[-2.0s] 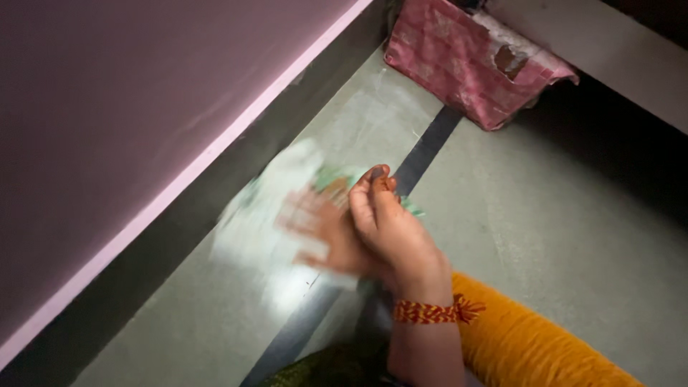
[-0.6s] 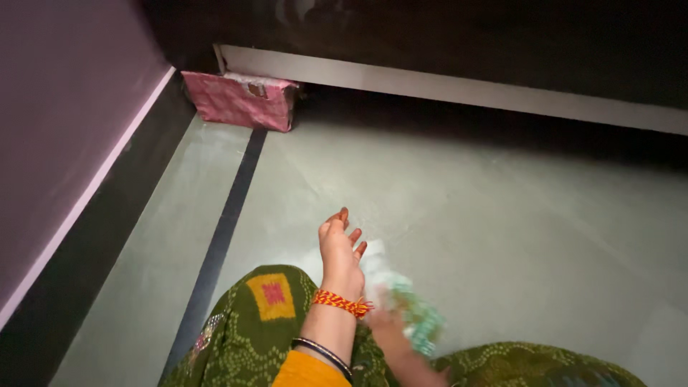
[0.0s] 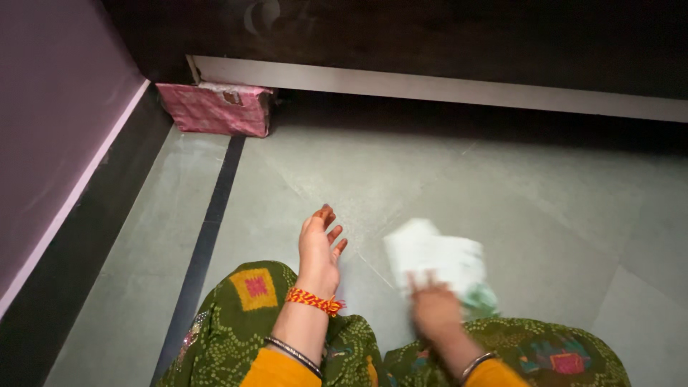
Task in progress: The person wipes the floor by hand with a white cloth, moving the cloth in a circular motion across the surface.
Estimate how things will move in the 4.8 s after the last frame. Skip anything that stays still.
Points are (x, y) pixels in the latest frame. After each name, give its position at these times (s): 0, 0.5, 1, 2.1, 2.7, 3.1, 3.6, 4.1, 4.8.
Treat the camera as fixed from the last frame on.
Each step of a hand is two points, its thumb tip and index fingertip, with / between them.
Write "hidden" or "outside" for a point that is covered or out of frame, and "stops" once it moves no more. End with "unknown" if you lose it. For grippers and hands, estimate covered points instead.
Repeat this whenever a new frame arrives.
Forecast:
white cloth with green patterned edge: (441, 267) (507, 273) (346, 271) (325, 207) (127, 294) (254, 163) (119, 311) (191, 157) (304, 264)
left hand: (322, 213)/(327, 210) (320, 205)/(317, 205) (272, 211)/(280, 205) (188, 214)/(200, 209) (132, 234)/(157, 214) (130, 236)/(156, 214) (125, 237)/(149, 214) (123, 239)/(149, 214) (146, 205)/(175, 191)
right hand: (419, 300)/(411, 272) (444, 291)/(465, 269) (356, 316)/(327, 296) (339, 217)/(342, 193) (170, 280)/(155, 249) (255, 182)/(260, 156) (159, 259)/(183, 241) (190, 177)/(196, 145) (314, 303)/(316, 264)

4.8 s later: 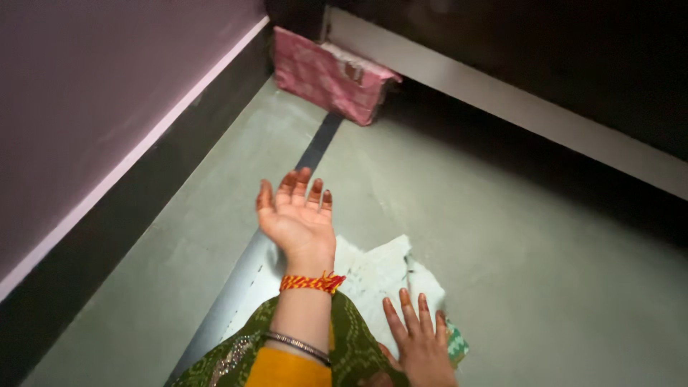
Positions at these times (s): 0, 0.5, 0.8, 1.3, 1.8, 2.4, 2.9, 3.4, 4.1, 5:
white cloth with green patterned edge: (382, 290) (461, 312) (449, 287) (445, 334) (442, 323) (433, 329) (440, 326) (481, 300) (579, 328) (596, 294)
left hand: (260, 183)/(290, 175) (351, 212)/(378, 212) (406, 271)/(433, 274) (368, 228)/(388, 230) (377, 229)/(394, 232) (374, 227)/(391, 227) (382, 221)/(400, 221) (386, 222)/(403, 224) (385, 213)/(399, 216) (420, 214)/(427, 222)
right hand: (381, 338)/(397, 296) (437, 357)/(454, 320) (422, 344)/(431, 306) outside/(458, 330) (449, 362)/(452, 318) (462, 330)/(469, 332) (461, 331)/(471, 333) (474, 309)/(491, 291) (560, 327)/(569, 318) (575, 313)/(592, 291)

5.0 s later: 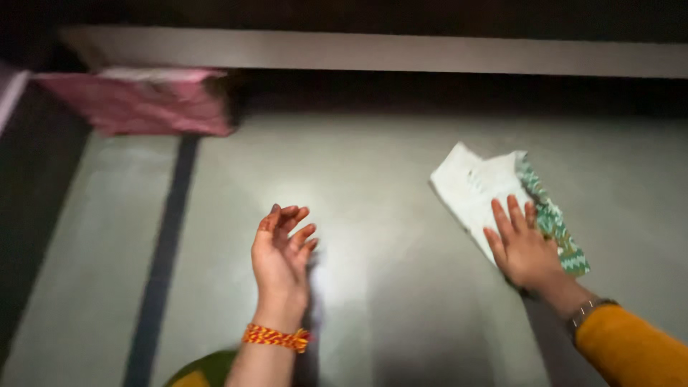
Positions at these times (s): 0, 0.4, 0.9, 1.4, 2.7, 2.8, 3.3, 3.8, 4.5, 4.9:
white cloth with green patterned edge: (503, 204) (662, 340) (659, 235) (675, 227) (481, 229) (530, 198) (370, 170) (494, 146) (621, 200) (677, 309)
left hand: (273, 214)/(290, 216) (481, 297)/(443, 231) (489, 302)/(462, 206) (498, 304)/(465, 205) (343, 239)/(323, 194) (353, 238)/(334, 195) (372, 223)/(338, 183) (373, 228)/(340, 194) (357, 231)/(324, 195) (464, 255)/(436, 218)
right hand: (489, 232)/(500, 201) (628, 343)/(664, 332) (614, 242)/(646, 225) (624, 234)/(658, 216) (471, 287)/(468, 245) (508, 243)/(517, 204) (354, 212)/(350, 179) (455, 165)/(477, 140) (574, 216)/(600, 192) (618, 316)/(651, 295)

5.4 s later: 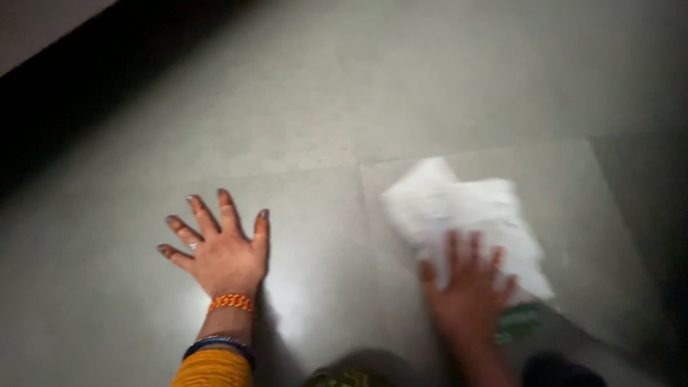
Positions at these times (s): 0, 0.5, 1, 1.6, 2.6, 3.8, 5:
white cloth with green patterned edge: (468, 231) (413, 179) (362, 136) (423, 100) (367, 176) (394, 115) (377, 221)
left hand: (263, 214)/(219, 192) (257, 217)/(231, 187) (258, 228)/(204, 190) (249, 233)/(197, 200) (231, 221)/(184, 200) (247, 207)/(203, 186) (213, 297)/(184, 262)
right hand: (424, 263)/(457, 230) (384, 228)/(403, 190) (325, 171)/(345, 136) (369, 114)/(396, 89) (334, 219)/(359, 183) (358, 139)/(384, 109) (401, 284)/(371, 233)

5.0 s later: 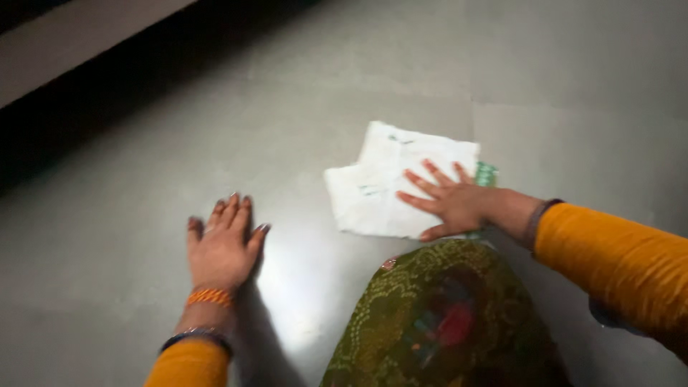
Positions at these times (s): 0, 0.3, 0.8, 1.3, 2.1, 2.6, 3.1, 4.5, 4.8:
white cloth with green patterned edge: (406, 183) (459, 141) (381, 200) (239, 314) (193, 269) (364, 149) (111, 226) (257, 268) (249, 240)
left hand: (264, 226)/(244, 197) (231, 262)/(206, 234) (152, 265)/(137, 255) (92, 294)/(99, 285) (79, 282)/(96, 263) (77, 248)/(91, 243) (86, 242)/(85, 244) (112, 248)/(105, 248) (96, 259)/(103, 253)
right hand: (422, 239)/(400, 195) (421, 186)/(443, 144) (331, 246)/(365, 206) (265, 366)/(231, 348) (236, 301)/(211, 289) (326, 178)/(351, 151) (154, 241)/(152, 212) (260, 345)/(261, 297) (250, 288)/(261, 239)

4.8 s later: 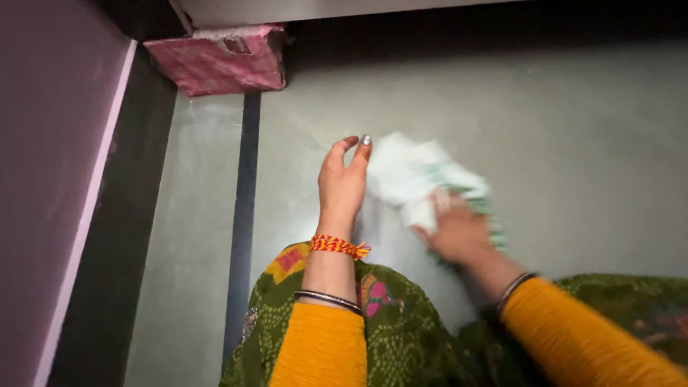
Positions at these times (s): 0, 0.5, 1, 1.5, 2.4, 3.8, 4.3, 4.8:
white cloth with green patterned edge: (432, 188) (410, 238) (548, 208) (435, 180) (681, 239) (612, 164) outside (600, 189)
left hand: (368, 142)/(357, 140) (316, 168)/(329, 159) (290, 164)/(304, 159) (303, 158)/(316, 159) (457, 170)/(468, 179) (588, 178)/(594, 188) (518, 144)/(514, 152) (442, 124)/(411, 103)
right hand: (415, 227)/(438, 193) (388, 303)/(377, 260) (499, 248)/(548, 205) (421, 220)/(439, 183) (597, 243)/(669, 236) (579, 193)/(617, 170) (649, 198)/outside (585, 226)/(607, 185)

